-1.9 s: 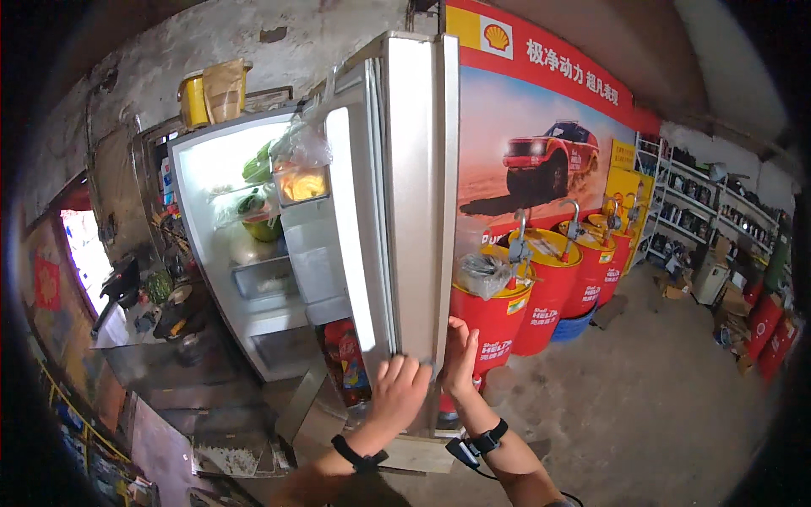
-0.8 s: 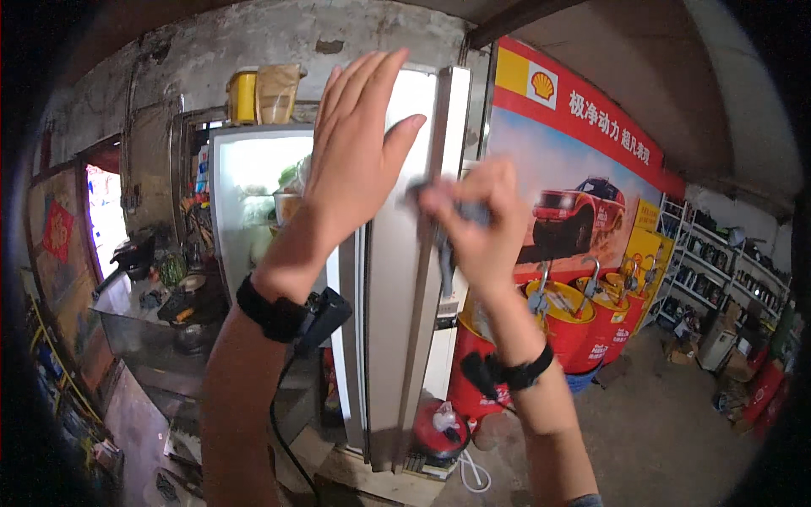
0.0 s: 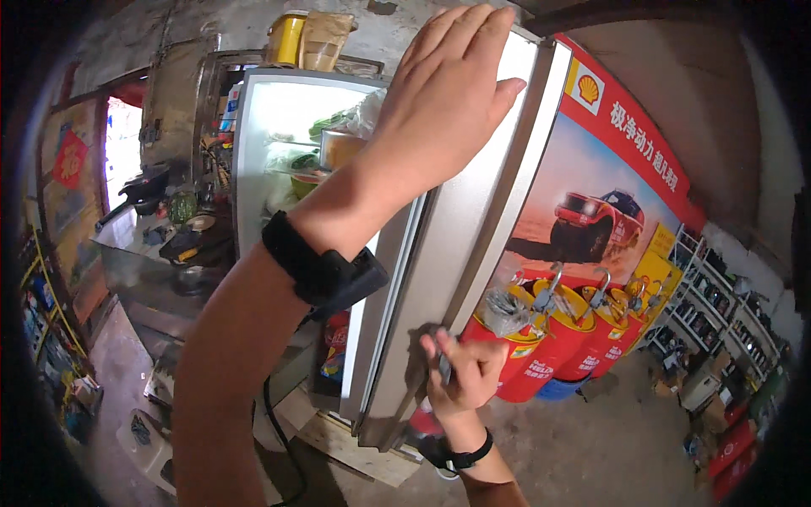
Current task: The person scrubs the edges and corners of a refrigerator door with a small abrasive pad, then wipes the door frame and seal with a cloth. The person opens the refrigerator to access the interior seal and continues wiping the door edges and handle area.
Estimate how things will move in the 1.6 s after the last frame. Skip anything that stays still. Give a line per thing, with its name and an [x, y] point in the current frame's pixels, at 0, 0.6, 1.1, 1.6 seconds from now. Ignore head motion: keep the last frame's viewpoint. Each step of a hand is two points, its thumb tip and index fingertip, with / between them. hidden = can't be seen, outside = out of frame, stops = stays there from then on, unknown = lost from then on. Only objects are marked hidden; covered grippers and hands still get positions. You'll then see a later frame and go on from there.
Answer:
upper refrigerator door: [450, 253] [494, 246] [520, 253] [520, 253]
small dark gray scouring pad: [438, 352] [486, 331] [522, 317] [496, 342]
left hand: [514, 80]/[498, 8] [560, 99]/[551, 32] [583, 115]/[582, 57] [586, 123]/[583, 55]
right hand: [432, 341]/[446, 335] [485, 318]/[496, 319] [513, 311]/[521, 314] [495, 328]/[504, 325]

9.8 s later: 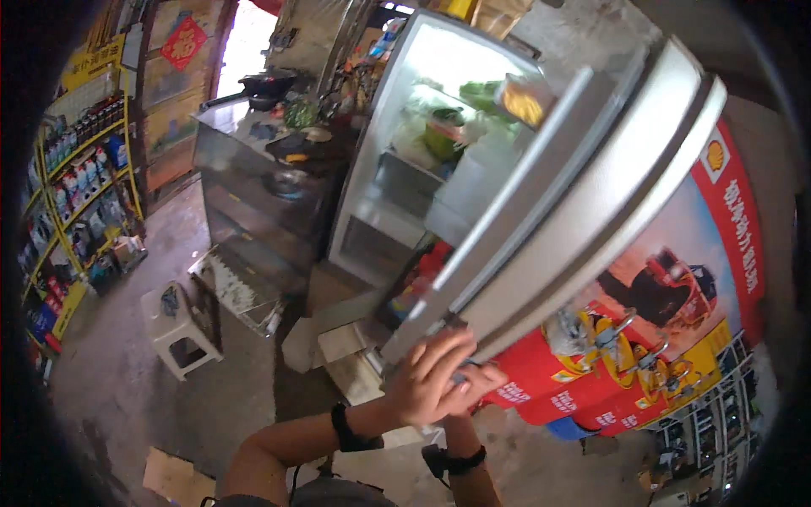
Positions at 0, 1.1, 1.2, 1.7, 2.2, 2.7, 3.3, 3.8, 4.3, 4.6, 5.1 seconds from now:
upper refrigerator door: [558, 222] [450, 141] [454, 145] [441, 172] stops
middle refrigerator door: [340, 317] [340, 317] [340, 317] [340, 317] [370, 242] [379, 245] [377, 257] [367, 265] stops
small dark gray scouring pad: [466, 373] [373, 377] [374, 368] [350, 338] [348, 335] [373, 346] [362, 317] [317, 211] [292, 137] stops
left hand: [466, 383]/[469, 343] [354, 148]/[352, 121] [359, 154]/[361, 126] [334, 261]/[344, 242] [318, 335]/[328, 303] [317, 248]/[317, 234] [334, 254]/[335, 248] [260, 179]/[264, 186] [264, 140]/[263, 139] [251, 113]/[251, 117] [253, 124]/[257, 124]
right hand: [443, 372]/[459, 367] [373, 386]/[378, 383] [371, 378]/[378, 374] [348, 362]/[354, 359] [346, 356]/[351, 354] [365, 361]/[373, 359] [359, 329]/[367, 326] [260, 230]/[266, 216] [284, 249]/[287, 242] [281, 259]/[285, 251] [269, 261]/[271, 255]

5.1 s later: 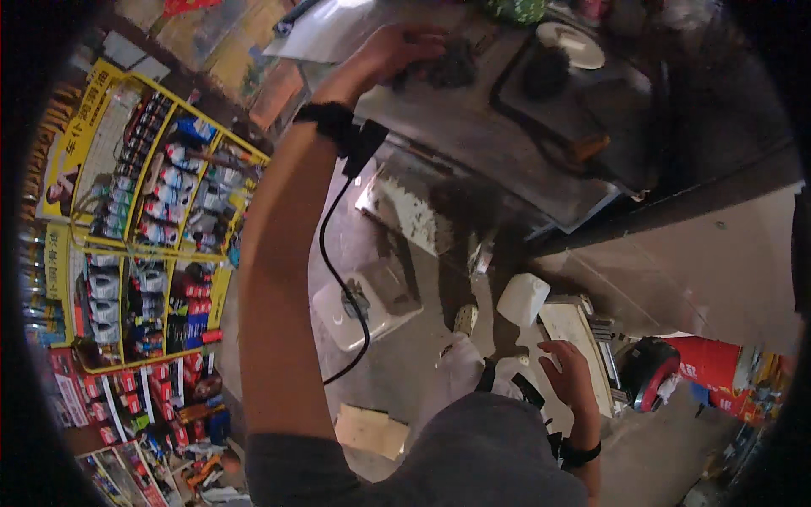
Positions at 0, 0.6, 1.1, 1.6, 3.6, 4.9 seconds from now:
gray patterned cloth: [355, 299] [355, 299] [393, 328] [526, 403] [673, 313] [630, 283]
left hand: [436, 51]/[438, 43] [368, 321]/[363, 321] [390, 341]/[394, 335] [518, 420]/[518, 404] [543, 417]/[542, 416] [537, 421]/[535, 420]
right hand: [544, 361]/[545, 348] [515, 379]/[514, 371] [509, 389]/[507, 380] [535, 397]/[529, 389] [685, 321]/[676, 313] [640, 303]/[632, 294]

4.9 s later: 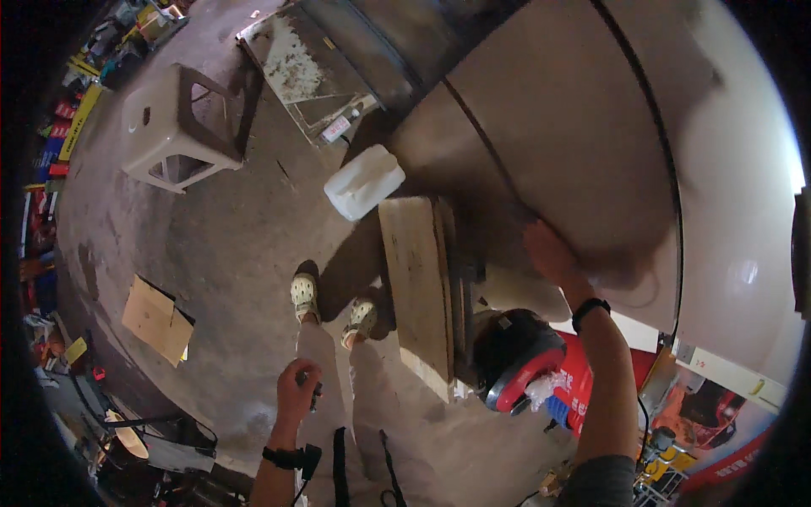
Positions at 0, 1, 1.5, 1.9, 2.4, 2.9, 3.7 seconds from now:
gray patterned cloth: [530, 218] [349, 374] [312, 394] [287, 399] [252, 375] [276, 407] [324, 430]
folded wooden table: [422, 292] [424, 299] [413, 298] [408, 302] [394, 343] [404, 388] [439, 378]
left hand: [319, 371]/[316, 367] [355, 377]/[359, 376] [320, 394]/[324, 394] [298, 401]/[302, 398] [260, 389]/[262, 385] [282, 422]/[283, 419] [330, 444]/[330, 442]
right hand: [536, 252]/[528, 233] [448, 311]/[462, 305] [431, 318]/[436, 324] [415, 332]/[421, 328] [396, 379]/[406, 381] [400, 413]/[409, 414] [442, 396]/[450, 389]

